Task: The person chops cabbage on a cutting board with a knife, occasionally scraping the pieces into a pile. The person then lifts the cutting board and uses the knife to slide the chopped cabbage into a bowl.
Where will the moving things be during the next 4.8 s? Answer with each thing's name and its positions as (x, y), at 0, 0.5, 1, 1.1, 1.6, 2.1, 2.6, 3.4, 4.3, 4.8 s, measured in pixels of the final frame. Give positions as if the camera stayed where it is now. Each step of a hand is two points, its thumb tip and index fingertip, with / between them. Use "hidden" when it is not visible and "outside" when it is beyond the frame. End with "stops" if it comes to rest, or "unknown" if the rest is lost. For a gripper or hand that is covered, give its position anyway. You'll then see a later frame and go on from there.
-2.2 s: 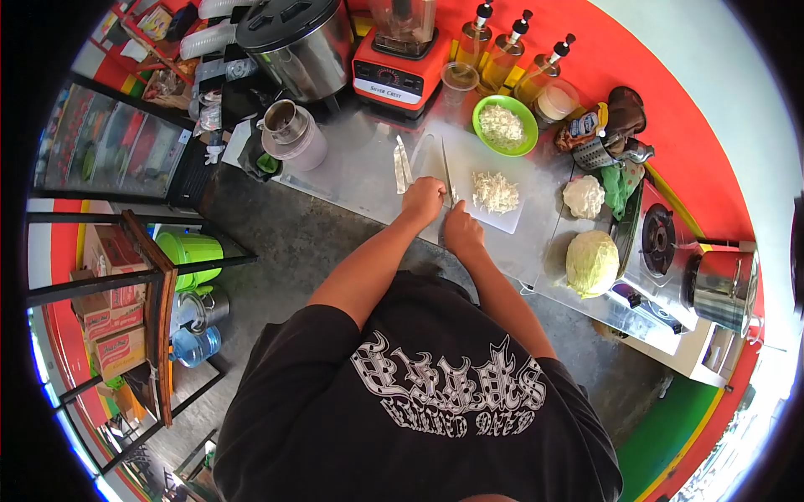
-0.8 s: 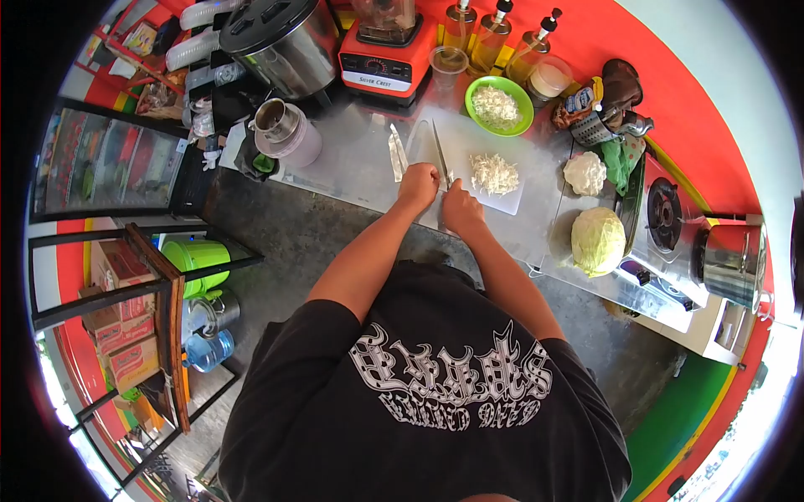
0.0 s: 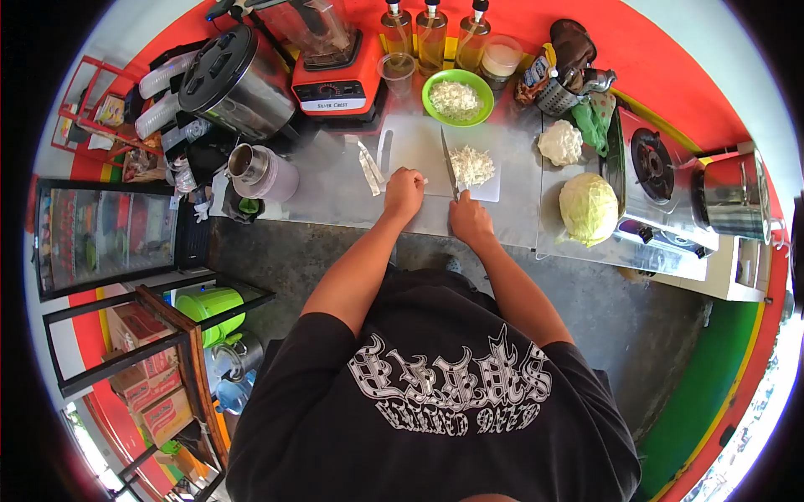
kitchen knife: (450, 163) (430, 168) (429, 166) (430, 168) (427, 164) (425, 162) (424, 162) (423, 162) (435, 163) (427, 165)
right hand: (452, 200)/(464, 200) (439, 202)/(451, 201) (447, 206)/(451, 198) (446, 209)/(451, 202) (444, 208)/(449, 200) stops

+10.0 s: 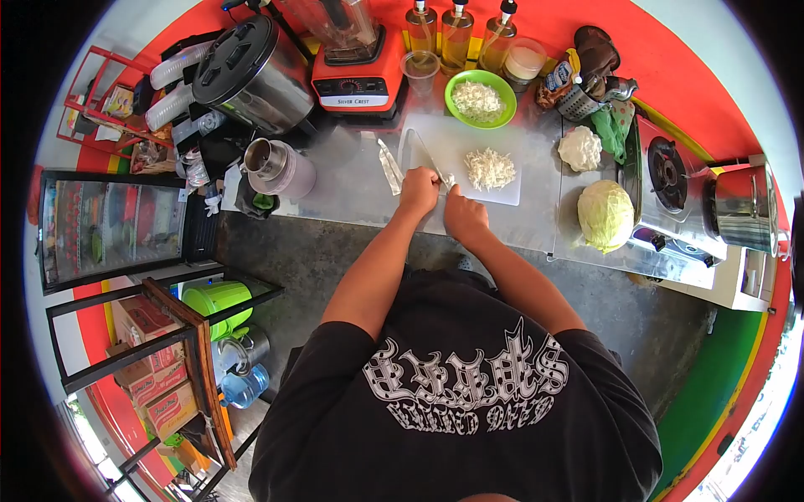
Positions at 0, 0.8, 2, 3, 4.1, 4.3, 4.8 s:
kitchen knife: (433, 163) (431, 164) (428, 164) (428, 168) (459, 169) (453, 173) (452, 170)
right hand: (455, 204)/(458, 198) (453, 205)/(456, 198) (452, 206)/(455, 199) (450, 202)/(453, 194) (469, 203)/(480, 202) (465, 208)/(476, 204) (468, 207)/(473, 201)

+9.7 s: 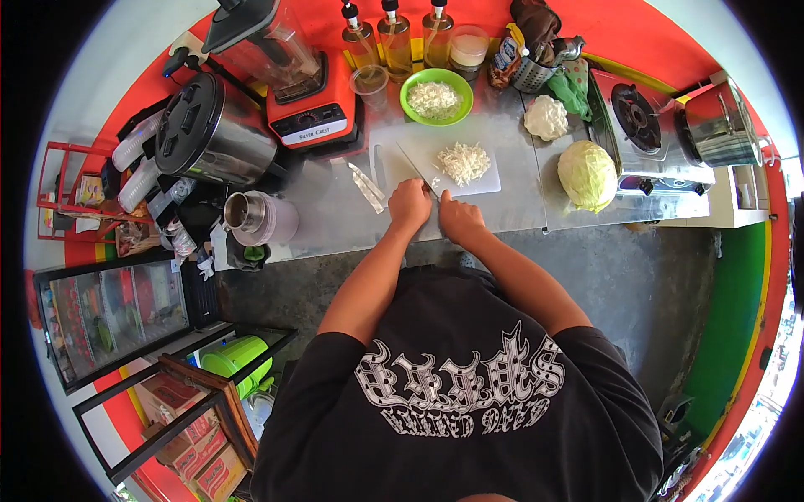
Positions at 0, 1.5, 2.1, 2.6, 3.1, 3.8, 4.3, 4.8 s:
kitchen knife: (421, 174) (428, 171) (442, 174) (443, 179) (436, 175) (452, 175) (442, 175) (437, 178)
pale cabbage strip: (368, 182) (368, 182) (368, 182) (368, 182) (363, 182) (370, 181) (413, 180) (416, 183)
left hand: (424, 184)/(422, 188) (422, 187)/(423, 186) (415, 188)/(415, 189) (378, 190)/(379, 178) (367, 198)/(368, 184) (387, 184)/(383, 181) (422, 177)/(419, 177) (411, 187)/(414, 176)
right hand: (449, 210)/(451, 203) (446, 203)/(457, 199) (458, 203)/(468, 197) (464, 209)/(473, 199) (462, 202)/(470, 194) (475, 203)/(481, 194) (468, 202)/(476, 194) (461, 205)/(470, 198)

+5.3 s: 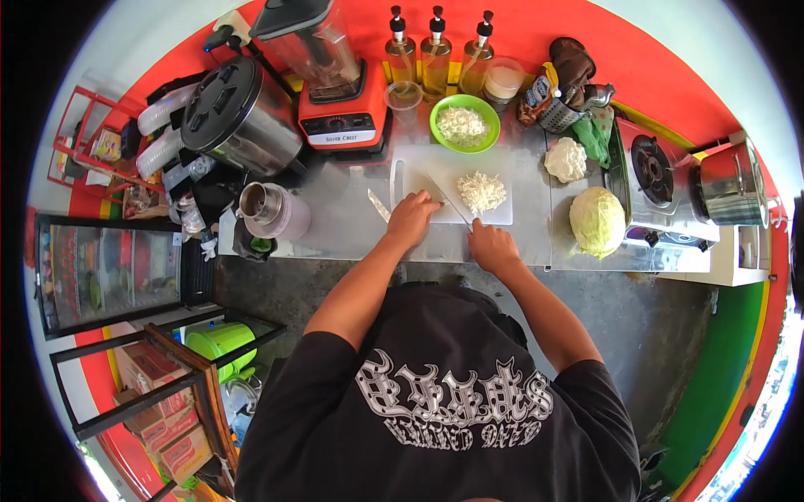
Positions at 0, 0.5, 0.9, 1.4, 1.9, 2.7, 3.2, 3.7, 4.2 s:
kitchen knife: (451, 203) (448, 199) (446, 195) (444, 198) (440, 194) (440, 194) (436, 190) stops
right hand: (470, 235)/(480, 230) (465, 231)/(472, 228) (464, 228)/(471, 225) (465, 234)/(468, 227) (462, 229)/(464, 224) (461, 232)/(464, 223) (458, 227)/(461, 218) stops

